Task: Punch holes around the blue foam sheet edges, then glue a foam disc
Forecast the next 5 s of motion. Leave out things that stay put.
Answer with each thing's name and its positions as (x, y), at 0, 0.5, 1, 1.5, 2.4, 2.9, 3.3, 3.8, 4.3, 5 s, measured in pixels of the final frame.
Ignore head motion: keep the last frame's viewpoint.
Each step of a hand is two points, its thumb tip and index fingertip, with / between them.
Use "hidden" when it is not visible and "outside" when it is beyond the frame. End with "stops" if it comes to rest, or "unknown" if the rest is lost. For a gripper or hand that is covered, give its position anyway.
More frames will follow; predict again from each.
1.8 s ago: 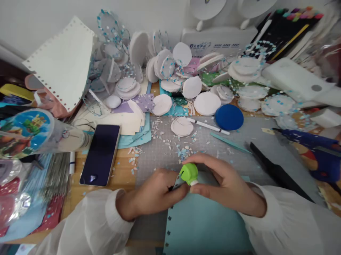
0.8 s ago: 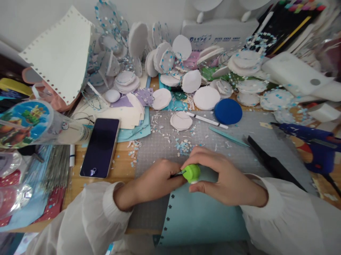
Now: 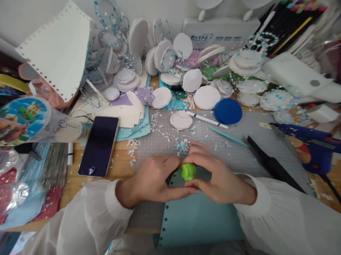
green craft hole punch: (188, 171) (191, 166) (196, 163) (195, 163) (198, 162) (196, 166) (195, 165) (187, 178) (189, 170) (192, 170)
light blue foam sheet: (200, 212) (200, 208) (200, 204) (200, 204) (201, 204) (200, 206) (199, 206) (193, 215) (194, 208) (193, 207)
left hand: (194, 191)/(179, 176) (191, 190)/(177, 179) (177, 171)/(171, 182) (177, 169)/(171, 180) (177, 170)/(170, 181) (177, 170)/(170, 181) (178, 167)/(174, 174) (194, 197)/(174, 181) (181, 168)/(174, 173) (193, 189)/(182, 170)
right hand: (184, 177)/(186, 173) (185, 179)/(185, 164) (192, 175)/(186, 156) (190, 178)/(184, 158) (191, 175)/(186, 155) (192, 183)/(185, 160) (189, 176)/(188, 163) (185, 181)/(183, 177) (180, 184)/(182, 170) (185, 180)/(186, 170)

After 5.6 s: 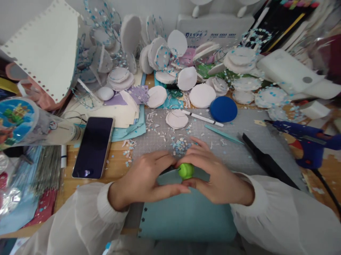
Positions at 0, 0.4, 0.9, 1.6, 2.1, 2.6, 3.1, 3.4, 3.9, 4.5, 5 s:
green craft hole punch: (185, 171) (192, 164) (190, 167) (191, 165) (191, 166) (193, 170) (192, 166) (192, 168) (195, 164) stops
light blue foam sheet: (188, 208) (187, 201) (188, 210) (190, 208) (183, 212) (183, 212) (174, 208) (172, 212) (175, 209) (169, 207) (169, 206)
left hand: (187, 189)/(177, 171) (173, 165)/(166, 175) (200, 186)/(182, 160) (177, 172)/(166, 172) (177, 176)/(167, 168) (196, 183)/(180, 169) (161, 164)/(158, 173) (185, 178)/(176, 165) (197, 178)/(184, 164) (193, 182)/(174, 160) (198, 181)/(179, 164)
right hand: (181, 179)/(180, 171) (185, 175)/(185, 163) (187, 173)/(187, 167) (185, 176)/(184, 163) (187, 175)/(186, 167) (191, 174)/(189, 170) (185, 178)/(185, 165) (187, 175)/(187, 166) (190, 169)/(193, 165) stops

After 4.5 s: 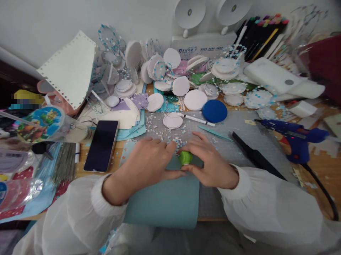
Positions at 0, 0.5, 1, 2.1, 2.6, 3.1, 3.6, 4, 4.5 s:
green craft hole punch: (186, 157) (186, 158) (187, 156) (186, 161) (187, 161) (186, 160) (191, 140) (195, 135) (191, 138)
light blue foam sheet: (163, 193) (163, 192) (158, 192) (150, 192) (152, 193) (153, 192) (153, 200) (157, 225) (160, 246)
left hand: (184, 173)/(168, 154) (189, 171)/(173, 158) (185, 184)/(167, 154) (186, 188)/(167, 155) (191, 178)/(173, 161) (188, 176)/(172, 156) (182, 174)/(175, 180) (164, 170)/(170, 173) (156, 187)/(159, 187)
right hand: (182, 164)/(181, 156) (183, 162)/(182, 158) (180, 168)/(180, 153) (180, 171)/(179, 159) (184, 167)/(182, 161) (181, 171)/(180, 159) (196, 131)/(181, 140) (200, 132)/(189, 132) (197, 135)/(186, 136)

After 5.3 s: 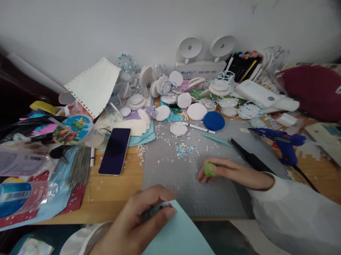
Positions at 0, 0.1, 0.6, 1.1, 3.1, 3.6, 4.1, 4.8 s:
green craft hole punch: (209, 169) (200, 151) (196, 148) (226, 165) (204, 142) stops
light blue foam sheet: (176, 237) (173, 239) (178, 226) (180, 218) (244, 215) (224, 209) (222, 207) (213, 202)
long black knife-like tool: (253, 160) (253, 160) (253, 160) (253, 160) (253, 160) (253, 160) (253, 160) (266, 157)
left hand: (171, 209)/(174, 210) (164, 217)/(168, 216) (172, 191)/(174, 187) (179, 182)/(173, 188) unknown
right hand: (211, 165)/(201, 173) (201, 151)/(190, 151) (197, 149)/(186, 147) (226, 167)/(224, 172) (269, 199)/(244, 189) (216, 189)/(205, 192) (221, 192)/(206, 188) (265, 163)/(265, 154)

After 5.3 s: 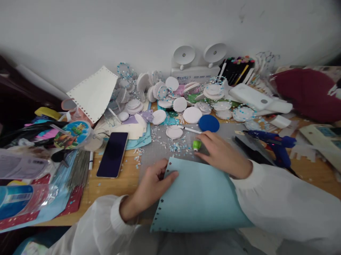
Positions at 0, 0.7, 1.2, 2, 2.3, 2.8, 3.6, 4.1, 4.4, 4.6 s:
green craft hole punch: (197, 145) (190, 139) (184, 157) (180, 160) (180, 158) (178, 160) (177, 166) (179, 161) (182, 160) (183, 161)
light blue foam sheet: (200, 197) (194, 186) (192, 192) (192, 194) (192, 194) (189, 195) (188, 197) (189, 194) stops
left hand: (178, 172)/(173, 177) (173, 166)/(163, 174) (174, 168)/(168, 175) (175, 166)/(172, 173) (176, 170)/(174, 168) (175, 170)/(173, 161) (184, 180)/(174, 167) (172, 165)/(169, 171) (172, 165)/(168, 173) (173, 166)/(170, 170)
right hand: (198, 151)/(195, 142) (192, 142)/(188, 139) (183, 167)/(180, 157) (178, 171)/(175, 161) (178, 168)/(175, 158) (176, 170)/(174, 161) (179, 169)/(178, 168) (176, 170)/(175, 161) (179, 169)/(178, 159) (180, 168)/(179, 162)

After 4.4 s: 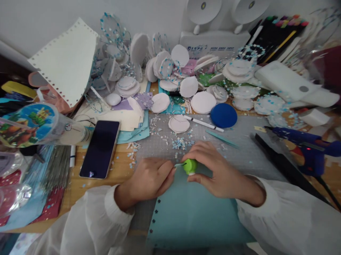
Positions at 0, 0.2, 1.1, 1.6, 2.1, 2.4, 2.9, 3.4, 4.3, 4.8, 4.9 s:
green craft hole punch: (190, 166) (190, 168) (191, 170) (193, 170) (192, 174) (195, 165) (202, 142) (187, 163) (185, 165) stops
light blue foam sheet: (197, 212) (198, 213) (200, 216) (200, 214) (199, 217) (200, 215) (201, 209) (191, 210) stops
left hand: (175, 170)/(168, 178) (176, 173)/(172, 176) (181, 171)/(175, 176) (190, 181)/(184, 170) (195, 187)/(185, 174) (195, 192)/(187, 171) (181, 169)/(182, 171) (173, 165)/(179, 164) stops
right hand: (184, 176)/(183, 163) (184, 175)/(184, 167) (187, 183)/(186, 168) (189, 176)/(188, 169) (191, 175)/(188, 173) (191, 177)/(189, 164) (204, 144)/(193, 140) (183, 173)/(178, 158) (180, 177)/(179, 161) (179, 177)/(178, 163) (180, 176)/(179, 164)

